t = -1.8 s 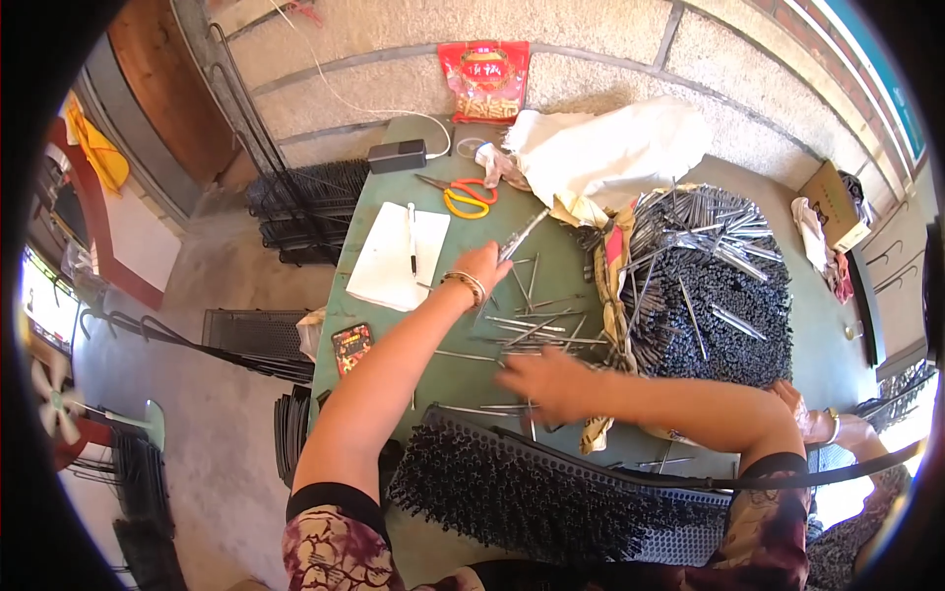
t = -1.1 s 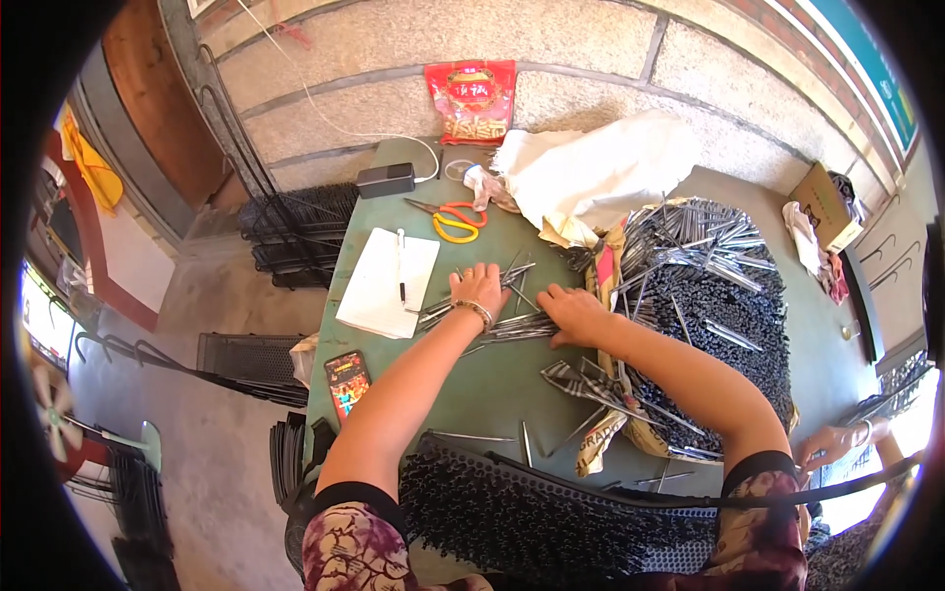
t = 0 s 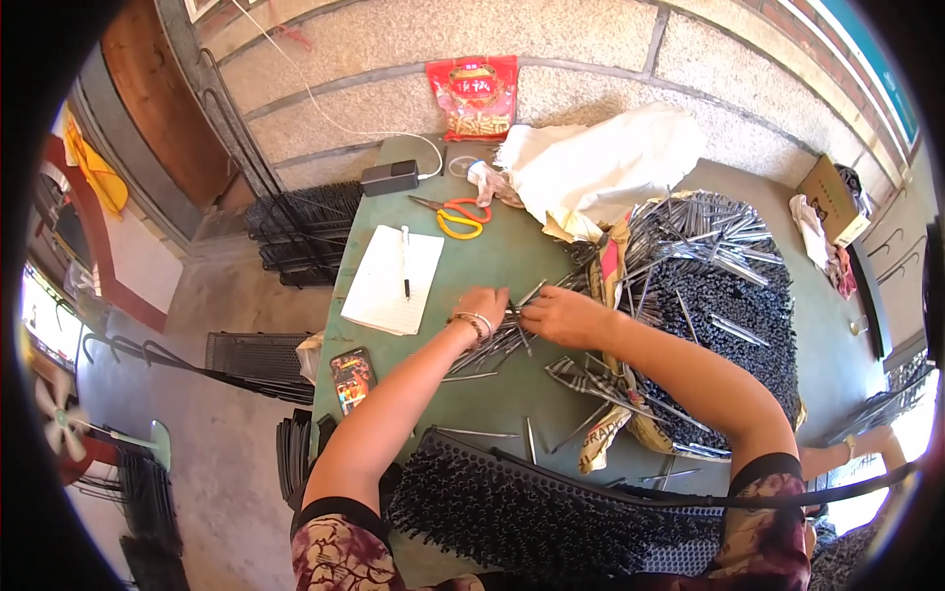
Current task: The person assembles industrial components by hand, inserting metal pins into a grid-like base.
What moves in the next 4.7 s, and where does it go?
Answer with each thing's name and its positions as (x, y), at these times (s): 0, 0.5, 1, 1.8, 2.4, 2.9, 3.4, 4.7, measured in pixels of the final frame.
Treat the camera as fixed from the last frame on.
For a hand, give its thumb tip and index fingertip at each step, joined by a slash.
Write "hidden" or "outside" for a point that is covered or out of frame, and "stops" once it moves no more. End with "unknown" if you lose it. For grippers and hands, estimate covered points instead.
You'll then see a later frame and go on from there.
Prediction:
bundle of metal pins: (505, 328) (498, 327) (511, 325) (538, 313) (552, 314) (521, 312) (501, 289) (501, 239)
left hand: (502, 291)/(492, 304) (492, 356)/(458, 316) (462, 364)/(455, 329) (526, 355)/(512, 308) (527, 336)/(524, 327) (508, 340)/(501, 333) (511, 316)/(512, 306) (526, 242)/(524, 239)
right hand: (542, 330)/(532, 325) (558, 329)/(543, 308) (569, 328)/(546, 292) (568, 325)/(560, 303) (584, 300)/(579, 282) (596, 290)/(593, 282) (630, 275)/(627, 264) (679, 305)/(678, 294)

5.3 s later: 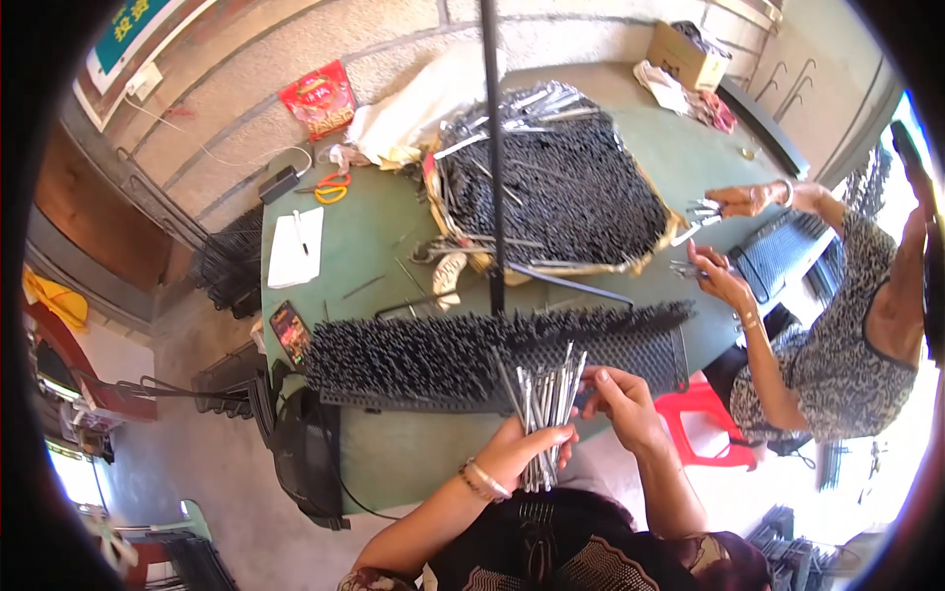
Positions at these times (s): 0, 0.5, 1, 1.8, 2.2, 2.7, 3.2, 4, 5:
bundle of metal pins: (542, 415) (550, 438) (542, 444) (540, 444) (542, 445) (545, 443) (550, 442) (557, 440) (551, 430)
few metal pins: hidden (581, 413) (579, 409) (531, 340) (519, 342) (515, 343) (511, 345) hidden hidden
few metal pins: hidden hidden hidden hidden hidden hidden hidden (539, 409) (651, 429)
left hand: (563, 428)/(572, 415) (567, 449)/(574, 431) (559, 463)/(567, 445) (557, 460)/(561, 449) (558, 463)/(563, 449) (558, 458)/(565, 444) (563, 459)/(569, 442) (567, 465)/(574, 443) (563, 440)/(570, 424)
right hand: (598, 373)/(582, 372) (590, 399)/(581, 397) (574, 395)/(569, 399) (542, 328)/(542, 322) (529, 341)/(529, 330) unknown

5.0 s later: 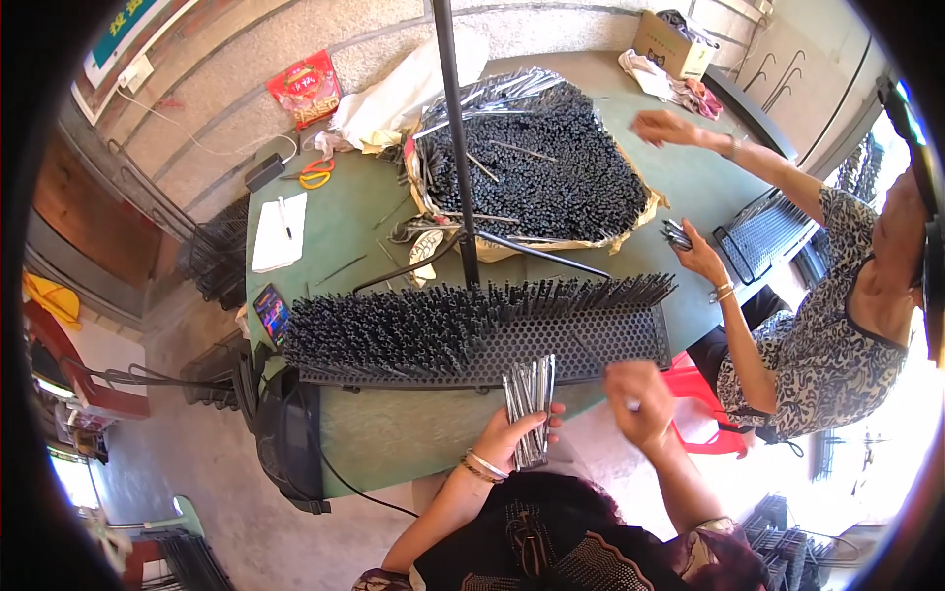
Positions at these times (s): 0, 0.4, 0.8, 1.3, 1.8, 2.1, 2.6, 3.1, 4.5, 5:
bundle of metal pins: (530, 406) (531, 406) (530, 410) (515, 408) stops
few metal pins: (632, 403) (555, 402) (557, 407) (565, 397) (549, 417) (554, 411) (552, 409) (581, 334) (524, 305) hidden
right hand: (612, 384)/(611, 379) (563, 450)/(557, 439) (561, 382)/(555, 380) (575, 375)/(569, 367) (571, 415)/(561, 402) (562, 455)/(544, 447) (551, 387)/(546, 381) (591, 322)/(589, 310) (531, 308)/(534, 282) (551, 325)/(553, 312)

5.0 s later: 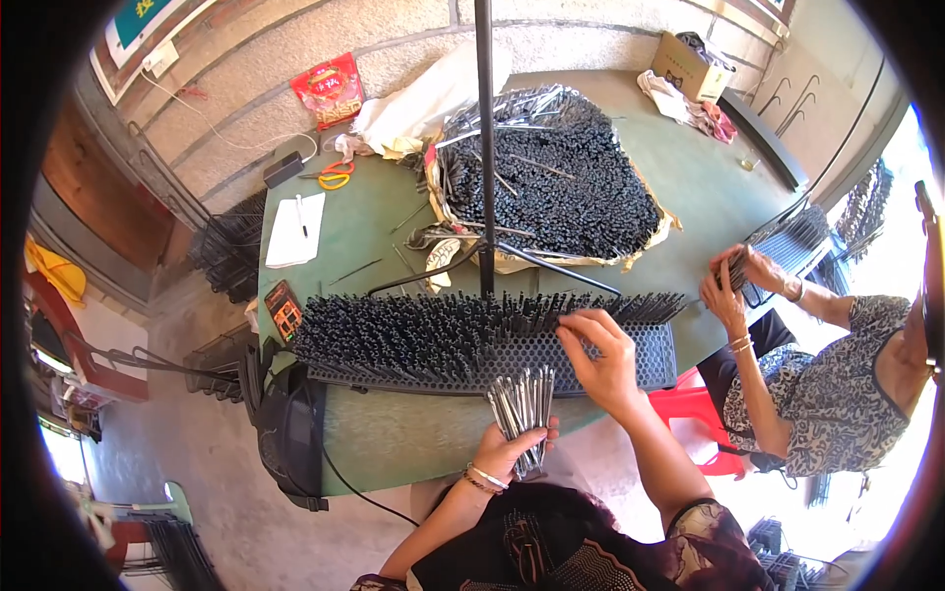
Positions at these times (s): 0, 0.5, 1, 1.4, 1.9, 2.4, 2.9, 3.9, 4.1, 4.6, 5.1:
few metal pins: hidden (563, 413) (574, 362) (560, 340) (556, 344) (556, 343) (551, 351) (566, 323) (578, 329) (559, 398) (561, 408)
right hand: (563, 338)/(566, 325) (568, 379)/(564, 380) (582, 326)/(580, 323) (578, 304)/(580, 290) (569, 312)/(574, 298) (570, 314)/(577, 299) (555, 327)/(552, 303) (565, 369)/(545, 348) (582, 368)/(563, 349) (572, 439)/(554, 426) (554, 398)/(555, 395)

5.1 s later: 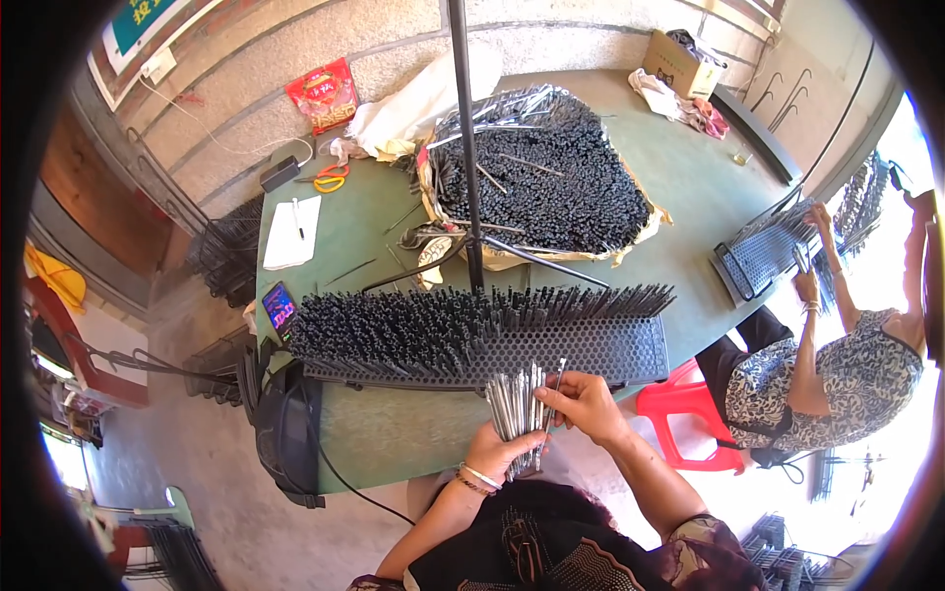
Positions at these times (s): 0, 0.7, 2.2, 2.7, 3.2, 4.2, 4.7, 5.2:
few metal pins: (552, 402) (586, 316) (538, 307) hidden hidden hidden hidden hidden
few metal pins: hidden hidden hidden hidden (550, 398) (589, 306) (580, 317) hidden
right hand: (545, 391)/(546, 389) (590, 309)/(595, 303) (537, 309)/(538, 279) (577, 285)/(575, 263) (553, 386)/(552, 382) (588, 304)/(601, 281) (581, 327)/(584, 311) (596, 357)/(597, 347)

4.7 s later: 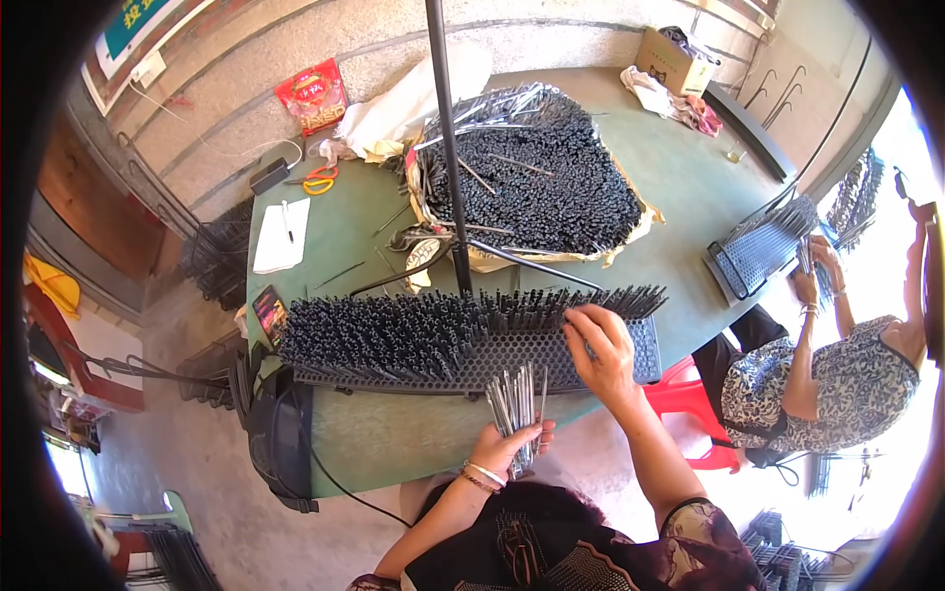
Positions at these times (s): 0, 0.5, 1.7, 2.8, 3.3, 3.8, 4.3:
few metal pins: hidden hidden hidden hidden (551, 410) (600, 308) (585, 311)
right hand: (569, 331)/(572, 315) (585, 361)/(586, 351) (603, 311)/(605, 298) (589, 321)/(590, 306) (558, 389)/(555, 384) (613, 304)/(616, 292) (594, 316)/(595, 299)

